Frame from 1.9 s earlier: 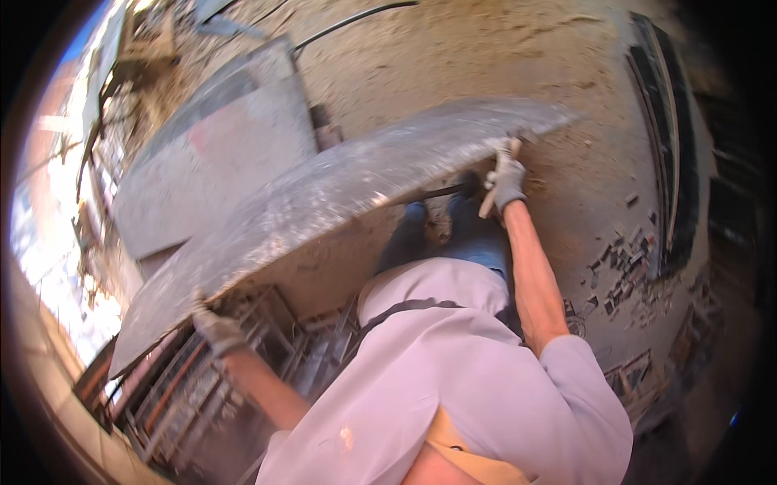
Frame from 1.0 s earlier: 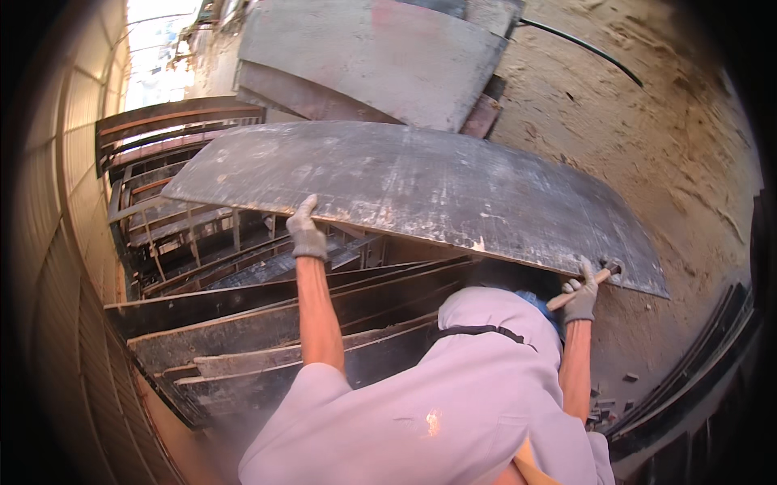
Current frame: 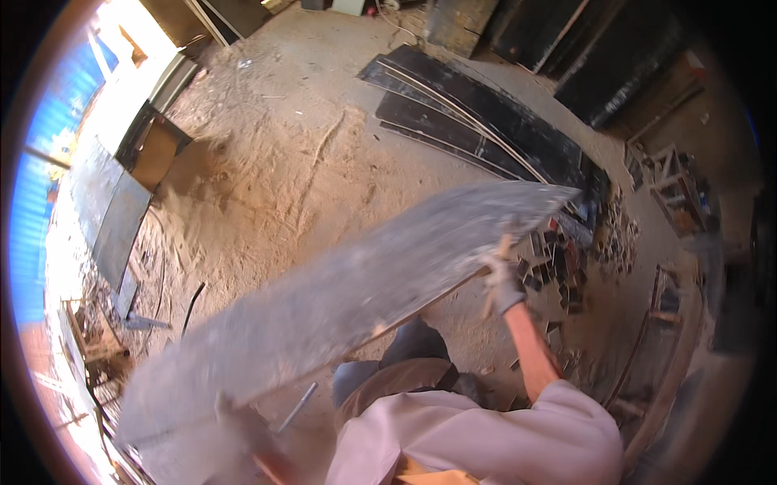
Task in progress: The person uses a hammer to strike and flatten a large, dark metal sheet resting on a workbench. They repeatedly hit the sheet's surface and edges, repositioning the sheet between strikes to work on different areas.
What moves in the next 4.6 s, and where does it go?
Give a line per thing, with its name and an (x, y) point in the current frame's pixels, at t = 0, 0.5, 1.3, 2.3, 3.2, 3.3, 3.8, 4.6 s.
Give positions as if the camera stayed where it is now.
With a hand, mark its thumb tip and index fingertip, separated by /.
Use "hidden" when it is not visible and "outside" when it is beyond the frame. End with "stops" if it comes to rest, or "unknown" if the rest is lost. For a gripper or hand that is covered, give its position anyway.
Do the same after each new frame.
long dark gray sheet: (340, 297) (321, 172) stops
large sheet with black and pale pink faces: (192, 430) (192, 430) (192, 430) (204, 427) (199, 462) (206, 477) (233, 448) (237, 414)
claw hammer with wooden handle: (498, 273) (420, 287) (298, 303) (189, 361) (198, 426) (225, 438) (236, 381) (253, 313)
left hand: (227, 395)/(224, 384) (377, 301)/(370, 288) (343, 434)/(344, 430) (255, 436)/(261, 432) (214, 439)/(221, 435) (211, 447)/(223, 439) (273, 440)/(278, 435) (266, 444)/(264, 426)
right hand: (489, 261)/(485, 258) (498, 255)/(495, 260) (290, 311)/(295, 308) (188, 371)/(191, 366) (204, 427)/(200, 423) (229, 438)/(227, 434) (237, 392)/(234, 386) (249, 326)/(255, 322)

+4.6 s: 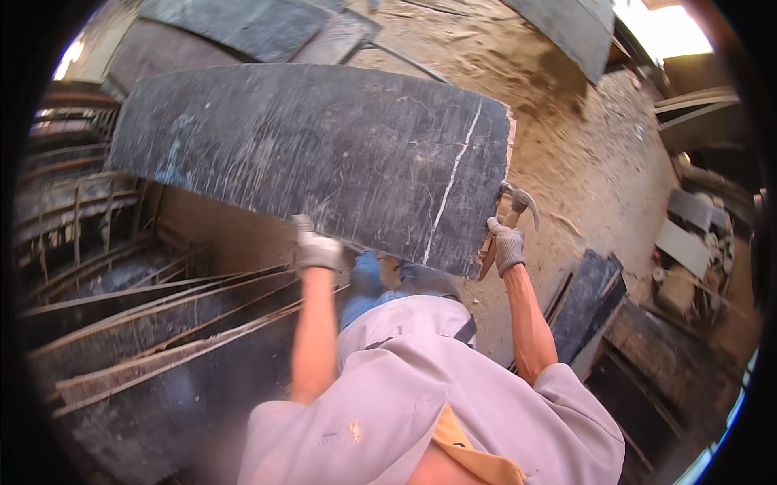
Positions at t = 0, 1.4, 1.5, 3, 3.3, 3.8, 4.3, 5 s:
large sheet with black and pale pink faces: (322, 152) (344, 191) (345, 185) (208, 184) (214, 203) (490, 201) (443, 195) (421, 189)
claw hammer with wooden handle: (506, 224) (456, 174) (460, 173) (625, 300) (566, 294) (538, 265) (486, 290) (519, 255)
left hand: (297, 214)/(323, 205) (384, 279)/(379, 282) (384, 279)/(378, 280) (345, 200)/(370, 183) (371, 186)/(357, 174) (396, 170)/(399, 167) (414, 185)/(415, 179) (412, 173)/(415, 169)
right hand: (489, 215)/(490, 218) (450, 171)/(449, 168) (447, 174)/(448, 175) (597, 311)/(596, 293) (563, 295)/(571, 300) (530, 255)/(535, 254) (485, 285)/(489, 289) (509, 252)/(508, 258)

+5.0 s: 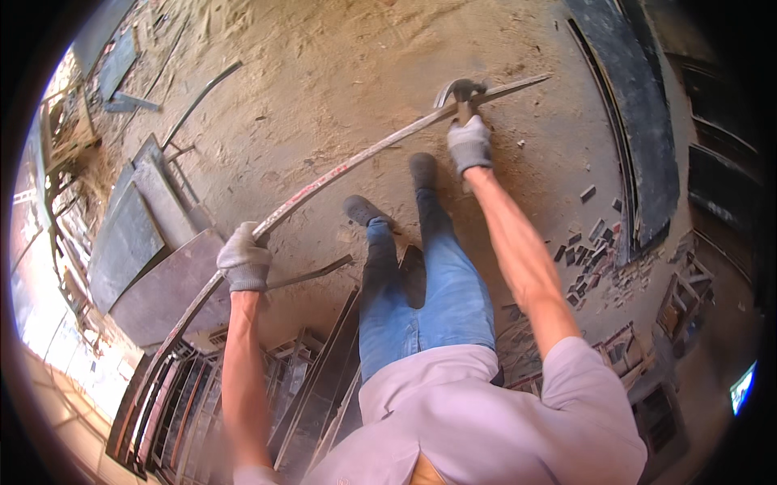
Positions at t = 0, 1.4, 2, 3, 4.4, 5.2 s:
large sheet with black and pale pink faces: (297, 200) (221, 294) (236, 340) (217, 349) (220, 315) outside
claw hammer with wooden handle: (464, 112) (242, 297) (384, 279) (277, 327) hidden (404, 471)
left hand: (257, 234)/(255, 229) (193, 326)/(186, 322) (238, 355)/(239, 352) (202, 381)/(207, 381) outside outside
right hand: (448, 125)/(458, 127) (252, 300)/(256, 294) (371, 283)/(370, 274) (270, 323)/(259, 316) unknown

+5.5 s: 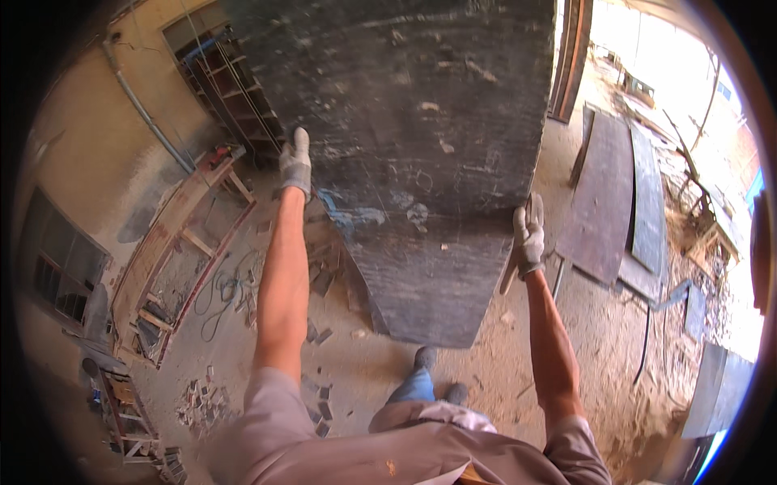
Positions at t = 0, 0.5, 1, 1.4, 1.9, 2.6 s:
large sheet with black and pale pink faces: (413, 152) (429, 135) (430, 166) (432, 148) stops
claw hammer with wooden handle: (522, 240) (537, 413) (496, 456) (464, 483) (548, 452) hidden
left hand: (304, 130)/(294, 138) (353, 102)/(349, 108) (376, 113)/(360, 111) (391, 199)/(392, 203) (470, 312)/(464, 311) (554, 278)/(537, 276)
right hand: (519, 211)/(532, 195) (552, 383)/(545, 389) (470, 479)/(458, 483) (468, 471)/(457, 476) (553, 440)/(547, 445) (566, 465)/(563, 469)

